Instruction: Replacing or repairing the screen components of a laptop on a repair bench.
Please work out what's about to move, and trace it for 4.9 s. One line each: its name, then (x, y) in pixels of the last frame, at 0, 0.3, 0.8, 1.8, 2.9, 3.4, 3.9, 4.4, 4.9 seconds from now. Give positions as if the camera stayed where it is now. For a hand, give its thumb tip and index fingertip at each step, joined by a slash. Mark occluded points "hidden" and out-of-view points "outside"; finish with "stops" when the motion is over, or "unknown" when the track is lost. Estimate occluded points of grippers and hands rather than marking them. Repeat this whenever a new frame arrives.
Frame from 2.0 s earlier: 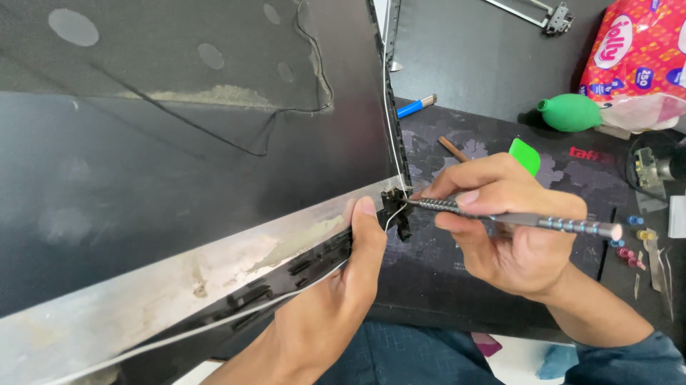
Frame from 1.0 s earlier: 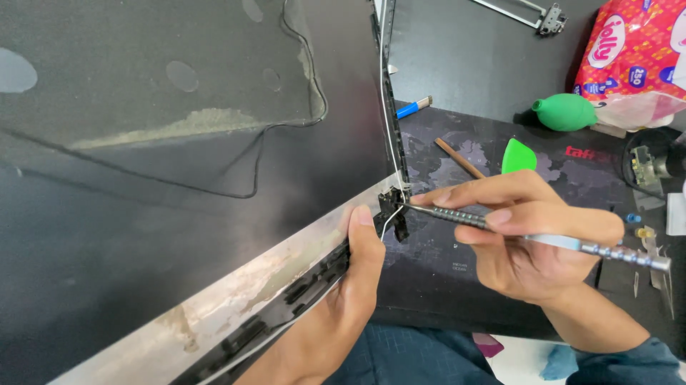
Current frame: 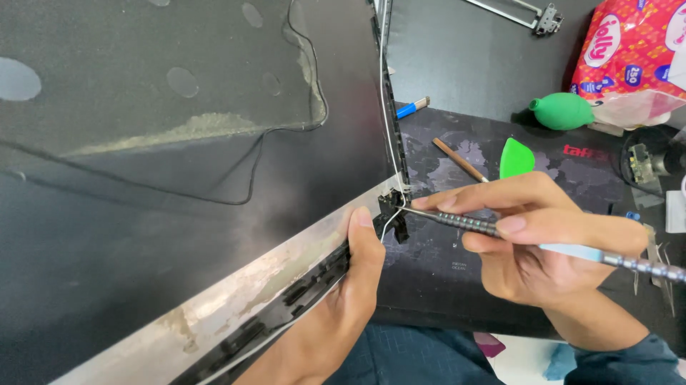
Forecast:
black laptop screen back cover: (182, 173) (183, 178) (181, 176) (181, 175) (196, 166) (197, 167) (174, 165) (171, 141) (148, 161)
metal tweezers: (547, 243) (541, 244) (530, 251) (542, 227) (566, 224) (559, 243) (494, 182) (415, 210) (415, 210)
green rubber air blower: (563, 111) (563, 111) (563, 111) (563, 111) (563, 111) (563, 111) (563, 111) (563, 111) (629, 134)
left hand: (374, 228)/(359, 224) (368, 233)/(350, 229) (373, 232)/(359, 228) (377, 236)/(361, 231) (366, 231)/(378, 220) (372, 229)/(373, 208) (364, 214)/(363, 207) (339, 191)/(342, 182) (353, 200)/(356, 193)
right hand: (468, 228)/(506, 214) (461, 231)/(495, 217) (455, 230)/(485, 220) (470, 216)/(508, 202) (491, 215)/(547, 197) (481, 224)/(533, 209) (492, 173)/(512, 150) (515, 153)/(534, 111) (676, 155)/(617, 119)

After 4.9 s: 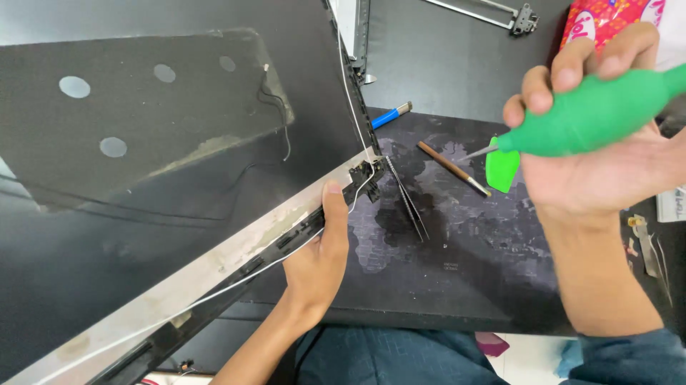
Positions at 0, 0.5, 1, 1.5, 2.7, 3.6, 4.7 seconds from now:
black laptop screen back cover: (150, 166) (141, 179) (149, 175) (150, 175) (52, 186) (68, 222) (60, 250)
metal tweezers: (407, 200) (407, 200) (407, 200) (407, 200) (407, 200) (458, 215) (359, 230)
green rubber air blower: (590, 114) (456, 186) (472, 193) (482, 200) (488, 150) (434, 59) (434, 59)
left hand: (341, 194)/(344, 188) (349, 195)/(354, 193) (346, 195)/(354, 199) (341, 195)/(352, 206) (334, 185)/(343, 192) (291, 189)/(307, 204) (308, 221)/(315, 220)
right hand: (629, 130)/(579, 102) (574, 93)/(485, 184) (582, 79)/(491, 189) (605, 129)/(497, 199) (461, 106)/(481, 108) (393, 215)/(423, 196) (323, 235)/(341, 218)

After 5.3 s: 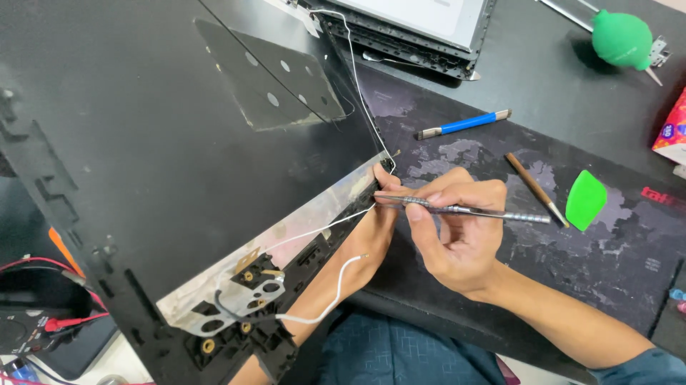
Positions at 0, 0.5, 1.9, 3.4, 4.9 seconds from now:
black laptop screen back cover: (180, 155) (178, 154) (199, 145) (180, 146) (231, 141)
metal tweezers: (463, 210) (463, 207) (484, 198) hidden (508, 219)
green rubber air blower: (623, 40) (623, 40) (623, 40) (623, 40) (663, 32)
small wooden-handled brush: (537, 189) (537, 189) (537, 189) (451, 207) (581, 223)
left hand: (390, 204)/(395, 187) (393, 196)/(399, 193) (392, 172)/(390, 186) (390, 173)/(395, 187) (355, 207)/(358, 208)
right hand: (412, 208)/(442, 194) (413, 208)/(443, 194) (486, 218)/(493, 191) (406, 205)/(412, 199) (624, 58)/(674, 14)

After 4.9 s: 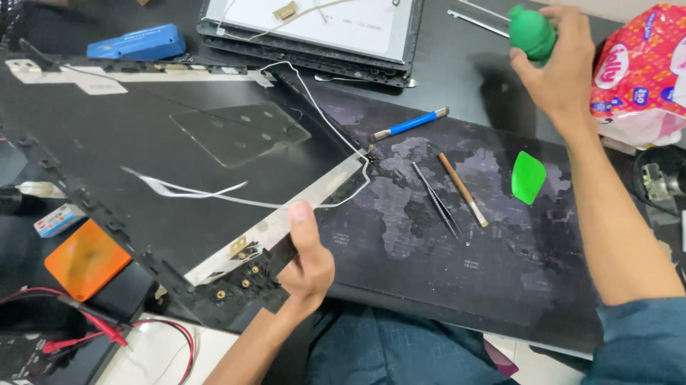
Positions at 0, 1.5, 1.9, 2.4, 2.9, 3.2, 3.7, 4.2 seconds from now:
black laptop screen back cover: (188, 166) (158, 189) (184, 176) (170, 175) (188, 184) (182, 189) (174, 178) (167, 183)
metal tweezers: (437, 200) (437, 200) (437, 200) (422, 202) (492, 208) (484, 181) (420, 211) (410, 220)
green rubber air blower: (533, 35) (417, 198) (467, 146) (516, 180) stops
left hand: (305, 208)/(310, 209) (293, 237)/(290, 222) (298, 224)/(293, 212) (302, 214)/(295, 201) (305, 212)/(311, 208) (300, 229)/(291, 208) (300, 236)/(290, 222) (289, 239)/(272, 224)
right hand: (512, 58)/(536, 21) (470, 53)/(414, 183) (447, 114)/(469, 129) (443, 222)/(438, 195) (460, 210)/(478, 196) (437, 186)/(471, 174) (384, 222)/(406, 197) (371, 226)/(386, 210)

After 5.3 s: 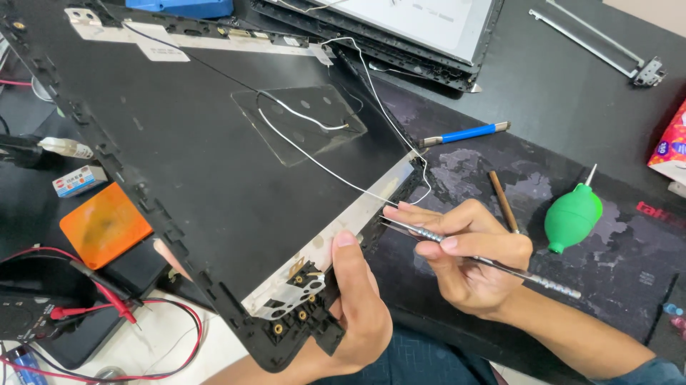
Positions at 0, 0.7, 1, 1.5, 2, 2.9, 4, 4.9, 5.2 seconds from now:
black laptop screen back cover: (225, 166) (226, 164) (225, 161) (224, 166) (224, 167) (249, 165) (260, 204) stops
metal tweezers: (480, 258) (485, 245) (485, 235) (483, 230) (484, 232) (526, 234) (522, 233) (417, 330) (414, 326)
left hand: (342, 256)/(336, 241) (345, 251)/(336, 238) (349, 250)/(338, 237) (346, 250)/(336, 240) (349, 254)/(336, 237) (379, 265)/(372, 246) (332, 286)/(314, 285) (342, 287)/(326, 277) (345, 297)/(322, 291)
right hand: (425, 246)/(445, 239) (430, 239)/(453, 226) (426, 233)/(458, 216) (423, 232)/(455, 215) (423, 232)/(454, 218) (455, 225)/(492, 209) (478, 256)/(494, 231) (364, 313)/(350, 343) (363, 309)/(350, 332)

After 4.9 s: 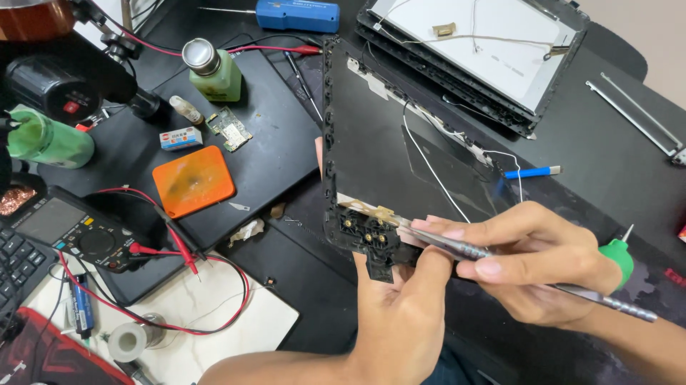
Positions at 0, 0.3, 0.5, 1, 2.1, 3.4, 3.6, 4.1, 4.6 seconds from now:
black laptop screen back cover: (402, 160) (402, 162) (401, 162) (400, 161) (413, 164) (433, 157) stops
metal tweezers: (525, 273) (519, 272) (520, 274) (521, 271) (565, 256) (571, 287) (578, 266) (581, 267) (583, 256)
left hand: (447, 243)/(441, 229) (449, 251)/(438, 238) (446, 251)/(438, 241) (446, 250)/(435, 233) (451, 260)/(447, 238) (463, 263)/(459, 242) (460, 265)/(452, 242) (461, 267)/(455, 244) (461, 268)/(451, 240)
right hand: (467, 264)/(470, 271) (463, 264)/(467, 266) (462, 265)/(464, 267) (463, 264)/(466, 266) (494, 261)/(522, 230) (483, 275)/(519, 252) (500, 267)/(534, 243) (505, 264)/(541, 241) (509, 260)/(538, 240)

